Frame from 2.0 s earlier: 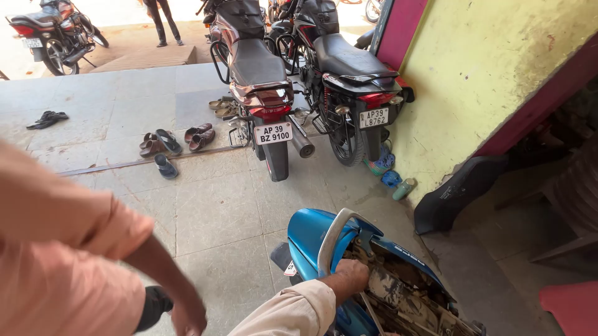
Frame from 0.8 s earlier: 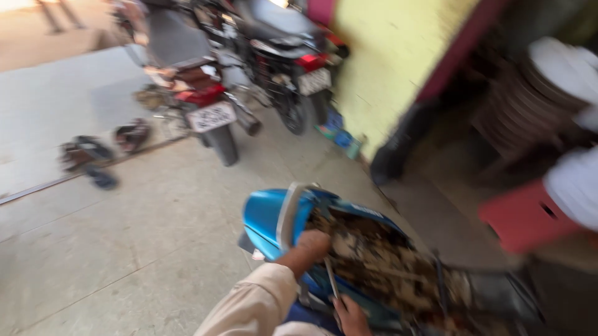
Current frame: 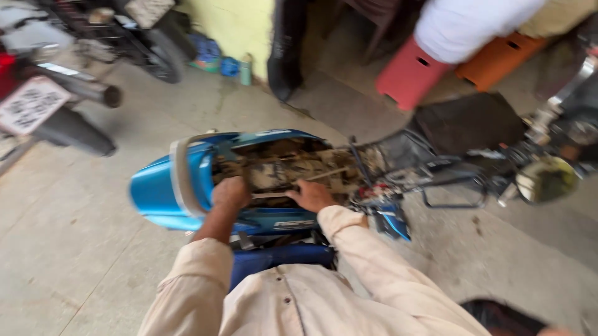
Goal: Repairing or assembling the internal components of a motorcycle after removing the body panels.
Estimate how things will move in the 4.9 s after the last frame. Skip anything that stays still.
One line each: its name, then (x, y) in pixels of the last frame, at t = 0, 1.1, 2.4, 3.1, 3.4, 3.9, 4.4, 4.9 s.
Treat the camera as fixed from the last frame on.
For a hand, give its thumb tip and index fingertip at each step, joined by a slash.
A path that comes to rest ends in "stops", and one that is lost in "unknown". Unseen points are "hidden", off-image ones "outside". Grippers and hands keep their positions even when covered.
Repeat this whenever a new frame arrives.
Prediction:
metal ring spanner: (271, 195) (277, 207) (274, 207) (273, 208) (271, 215) (272, 199) (274, 200) (274, 208)
right hand: (287, 193)/(298, 185) (293, 216)/(301, 215) (289, 214)/(301, 218) (288, 218)/(299, 227) (285, 228)/(293, 235) (287, 197)/(301, 199) (291, 204)/(303, 202) (294, 211)/(305, 212)

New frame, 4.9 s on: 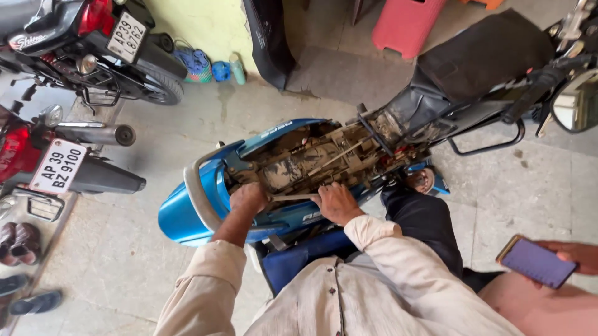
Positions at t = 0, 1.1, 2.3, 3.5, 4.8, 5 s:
metal ring spanner: (292, 197) (298, 201) (295, 209) (296, 204) (298, 197) (299, 198)
right hand: (313, 195)/(324, 194) (314, 210)/(326, 213) (310, 211)/(319, 225) (309, 206)/(320, 213) (313, 196)/(327, 195) (313, 198)/(327, 196)

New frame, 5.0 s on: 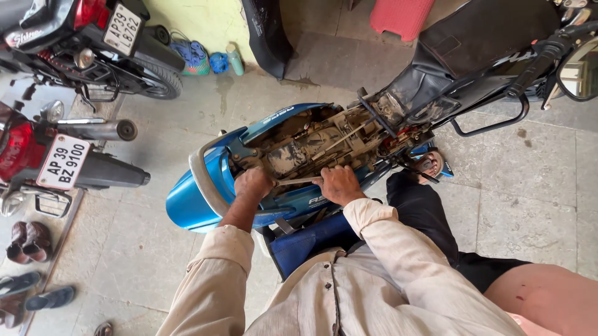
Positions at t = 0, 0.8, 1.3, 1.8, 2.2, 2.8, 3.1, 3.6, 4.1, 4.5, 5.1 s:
metal ring spanner: (299, 181) (299, 193) (296, 190) (278, 143) (271, 143) (273, 144) (273, 147) (269, 153) (269, 145) (251, 146) (253, 148)
left hand: (271, 183)/(264, 178) (274, 185)/(264, 179) (228, 155)/(211, 152) (211, 164)/(184, 165) (209, 167)/(190, 168) stops
right hand: (313, 180)/(327, 178) (314, 201)/(328, 206) (310, 196)/(315, 197) (289, 139)/(303, 137) (277, 138)/(291, 137) (286, 147)/(298, 144) (286, 146)/(297, 145) (286, 157)/(297, 159) (291, 154)/(291, 147) (280, 140)/(260, 136) (279, 149)/(261, 141)

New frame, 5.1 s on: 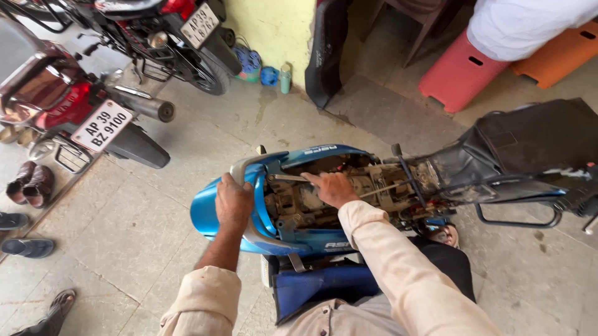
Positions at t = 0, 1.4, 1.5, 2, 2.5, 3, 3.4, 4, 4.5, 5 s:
metal ring spanner: (295, 178) (429, 229) (446, 261) (440, 243) (419, 180) (431, 182) (428, 186) stops
small metal bolt: hidden hidden hidden hidden hidden hidden hidden hidden (317, 240) (290, 225)
left hand: (248, 184)/(233, 181) (249, 181)/(225, 166) (248, 182)/(224, 164) (251, 181)/(247, 169) (234, 190)/(233, 182) (227, 196)/(226, 181) (248, 208)/(246, 207) (312, 310)/(300, 279) (296, 268)/(287, 269) (296, 266)/(283, 262)
right hand: (317, 186)/(303, 173) (423, 244)/(419, 253) (433, 258)/(427, 269) (441, 263)/(435, 265) (427, 196)/(428, 193) (435, 202)/(442, 192) (400, 240)/(401, 231) (309, 308)/(306, 300) (321, 240)/(316, 235) (296, 227)/(292, 220)

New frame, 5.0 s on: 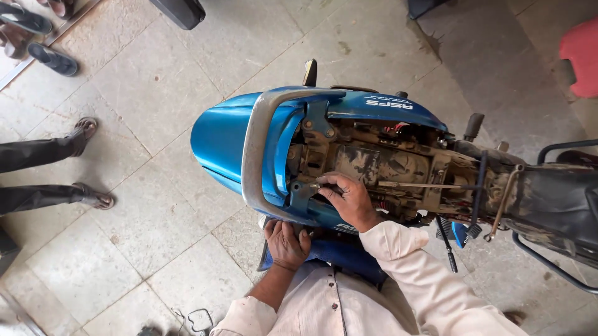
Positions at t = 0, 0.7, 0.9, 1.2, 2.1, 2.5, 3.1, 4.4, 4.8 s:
metal ring spanner: (504, 203) (504, 203) (504, 203) (504, 203) (504, 203) (504, 203) (504, 203) (531, 204) (361, 194)
small metal bolt: (315, 186) (297, 184) (296, 184) hidden hidden hidden hidden hidden hidden
left hand: (304, 229)/(292, 218) (303, 228)/(292, 217) (304, 228)/(289, 215) (305, 227)/(294, 217) (306, 224)/(294, 214) (305, 224)/(293, 215) (308, 222)/(296, 215) (314, 203)/(319, 180) (309, 174)/(306, 165)
right hand: (321, 191)/(320, 181) (300, 191)/(299, 182) (300, 191)/(299, 183) (298, 190)/(301, 179) (294, 188)/(304, 179) (296, 187)/(300, 178) (296, 184)/(303, 177) (503, 217)/(492, 218) (384, 201)/(385, 201)

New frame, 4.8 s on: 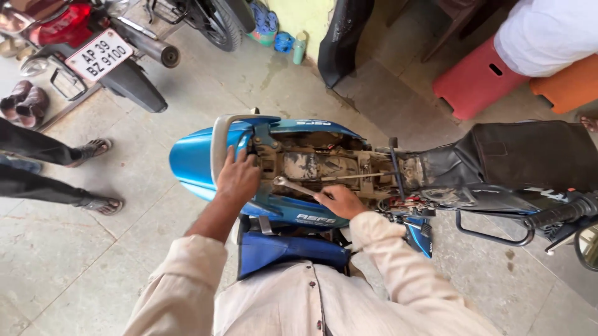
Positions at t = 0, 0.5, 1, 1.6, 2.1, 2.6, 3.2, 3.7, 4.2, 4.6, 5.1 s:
metal ring spanner: (300, 189) (279, 182) (275, 177) (277, 172) (281, 180) (276, 197) (282, 178) (281, 174) (273, 193) (277, 179) (277, 177)
left hand: (255, 177)/(254, 174) (257, 177)/(258, 168) (253, 173)/(254, 165) (255, 165)/(256, 158) stops
right hand: (319, 192)/(323, 197) (293, 181)/(307, 182) (287, 174)/(300, 167) (287, 168)/(301, 154) (292, 182)/(305, 176) (287, 211)/(292, 207) (292, 179)/(301, 175) (292, 175)/(301, 168) (280, 201)/(280, 203) (285, 178)/(297, 181) (284, 178)/(296, 177)

